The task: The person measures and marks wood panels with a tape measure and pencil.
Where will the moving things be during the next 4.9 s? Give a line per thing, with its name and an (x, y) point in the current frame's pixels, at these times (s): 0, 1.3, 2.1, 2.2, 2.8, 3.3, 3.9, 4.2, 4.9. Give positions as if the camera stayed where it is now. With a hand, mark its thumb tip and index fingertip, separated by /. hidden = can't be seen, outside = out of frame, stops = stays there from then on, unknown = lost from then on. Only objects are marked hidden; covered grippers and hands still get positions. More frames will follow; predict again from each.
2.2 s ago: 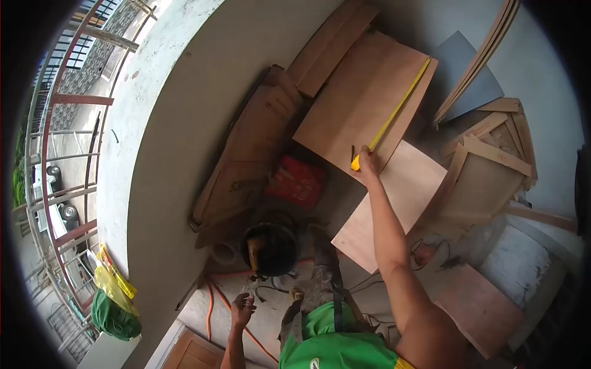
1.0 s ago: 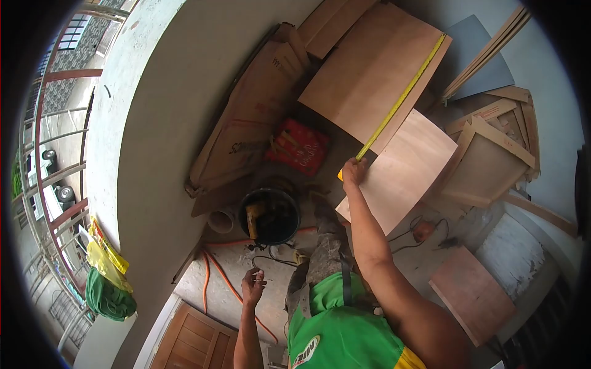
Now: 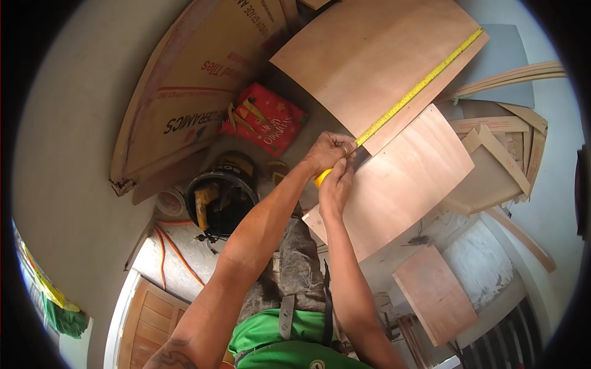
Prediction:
yellow tape measure: (324, 177) (338, 181) (339, 182) (339, 180) (352, 184) (245, 357) outside (335, 365) outside
yellow pencil: hidden (424, 118) (418, 114) (434, 134) (389, 275) (359, 279) hidden hidden (200, 328)
left hand: (355, 145)/(356, 149) (359, 147)/(361, 152) (358, 147)/(359, 156) (357, 145)/(358, 155) (363, 151)/(373, 150) (242, 362)/(244, 357) outside (323, 365)/(323, 364) outside/(293, 368)
right hand: (342, 160)/(345, 158) (411, 115)/(407, 108) (393, 108)/(400, 113) (413, 122)/(418, 128) (370, 262)/(374, 265) (331, 275)/(334, 272) (248, 314)/(250, 311) (221, 322)/(223, 320) (204, 329)/(204, 326)

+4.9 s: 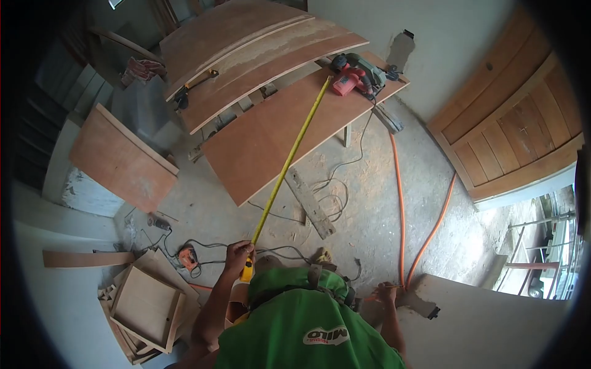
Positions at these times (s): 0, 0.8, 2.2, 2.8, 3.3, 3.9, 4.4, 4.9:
yellow tape measure: (247, 271) (221, 250) (340, 219) (333, 186) (350, 209) (388, 233) (378, 223) hidden
yellow pencil: (379, 294) (376, 240) (383, 96) (362, 74) (396, 73) (417, 177) (385, 173) hidden
red and grey circular saw: (356, 77) (356, 77) (356, 77) (352, 72) (377, 86) (406, 175) (378, 167) (372, 171)
left hand: (253, 245)/(255, 250) (223, 224)/(226, 226) (327, 196)/(331, 197) (313, 170)/(318, 171) (328, 195)/(333, 195) (371, 224)/(375, 228) (367, 216)/(370, 222) (353, 190)/(358, 192)
right hand: (380, 284)/(377, 286) (365, 233)/(362, 238) (374, 94)/(379, 89) (352, 74)/(356, 72) (387, 79)/(386, 77) (412, 179)/(412, 175) (382, 175)/(383, 172) (374, 183)/(375, 177)

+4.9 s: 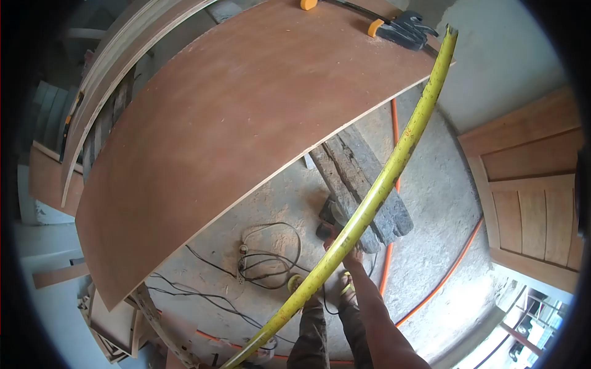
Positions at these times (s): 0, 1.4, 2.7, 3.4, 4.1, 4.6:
yellow tape measure: hidden (157, 301) (145, 282) (150, 276) (161, 282) (170, 286)
yellow pencil: hidden (477, 252) (428, 279) (422, 282) (433, 338) (169, 210)
left hand: outside (173, 259)/(181, 264) (160, 237)/(169, 239) (162, 232)/(172, 229) (167, 233)/(173, 231) (173, 235)/(173, 236)
right hand: (340, 249)/(346, 235) (475, 240)/(465, 245) (418, 268)/(416, 272) (409, 271)/(409, 275) (411, 287)/(406, 284) (146, 191)/(173, 203)

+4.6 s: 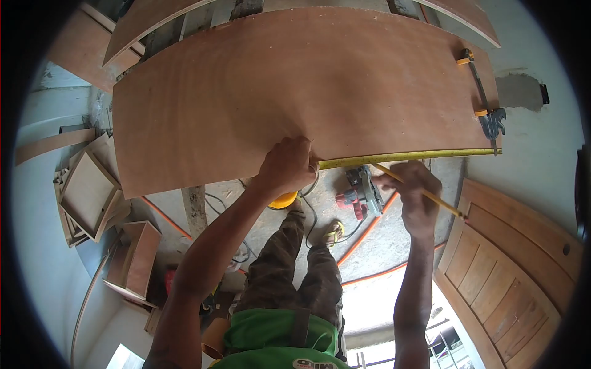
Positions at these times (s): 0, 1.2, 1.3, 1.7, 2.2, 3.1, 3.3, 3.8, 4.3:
yellow pencil: (417, 189) (388, 152) (393, 153) (376, 162) (375, 164) (375, 166) (377, 166) (392, 164) (388, 163)
right hand: (409, 172)/(393, 172) (356, 147)/(359, 149) (362, 147)/(365, 149) (339, 159)/(342, 158) (336, 161)/(340, 159) (337, 161)/(340, 157) (339, 162)/(341, 161) (356, 157)/(360, 156) (354, 158)/(356, 156)

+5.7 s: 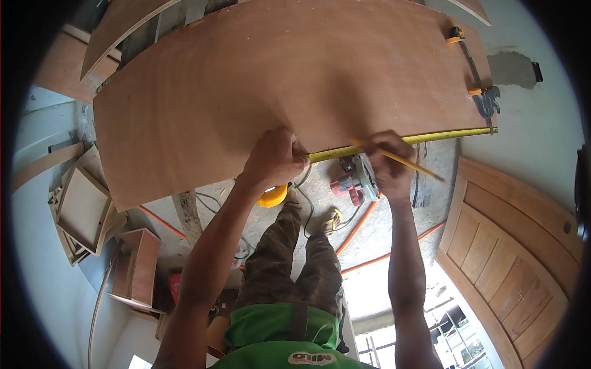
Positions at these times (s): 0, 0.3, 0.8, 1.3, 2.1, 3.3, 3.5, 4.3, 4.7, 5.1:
yellow tape measure: (272, 196) (273, 199) (274, 215) (274, 237) (218, 241) (192, 213) (193, 212) (179, 213) (178, 212) (200, 213)
yellow pencil: (400, 161) (437, 210) (477, 184) (484, 176) (398, 166) (339, 157) stops
left hand: (303, 159)/(296, 158) (303, 160)/(293, 159) (319, 185)/(307, 186) (323, 209)/(317, 206) (262, 206)/(264, 208) (238, 172)/(236, 171) (239, 172)/(238, 170) (240, 172)/(238, 173) stops
right hand: (358, 152)/(360, 151) (434, 192)/(423, 201) (470, 164)/(462, 165) (480, 165)/(476, 165) (378, 170)/(383, 157) (329, 163)/(332, 156) (331, 166)/(334, 160) (331, 166)/(334, 158) (330, 162)/(336, 162) (332, 164)/(337, 163)

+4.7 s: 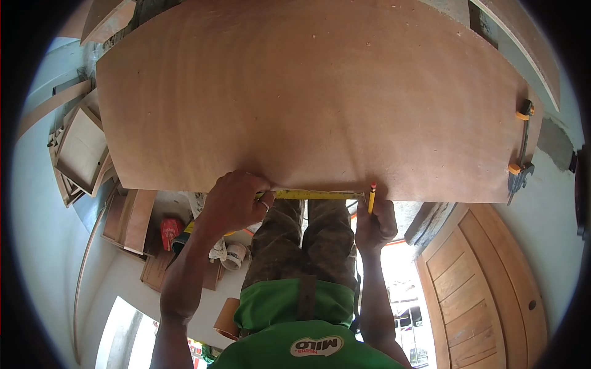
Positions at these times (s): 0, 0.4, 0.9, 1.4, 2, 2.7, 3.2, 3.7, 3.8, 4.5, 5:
yellow tape measure: (199, 229) (222, 231) (228, 229) (235, 218) (289, 206) (232, 42) (241, 30) (266, 25) stops
yellow pencil: (371, 200) (370, 202) (361, 203) (355, 200) (529, 158) (536, 96) (526, 89) (519, 80) (500, 51) (458, 11) (457, 12)
left hand: (269, 198)/(266, 192) (268, 198)/(264, 194) (273, 197)/(269, 195) (268, 196)/(264, 195) (331, 161)/(330, 151) outside outside outside outside outside outside
right hand: (361, 201)/(366, 206) (361, 202)/(366, 206) (358, 207)/(367, 198) (357, 207)/(367, 197) (518, 152)/(512, 147) (529, 91)/(527, 93) (517, 83)/(513, 84) (520, 58)/(498, 56) (487, 22)/(474, 27) outside outside/(418, 0)

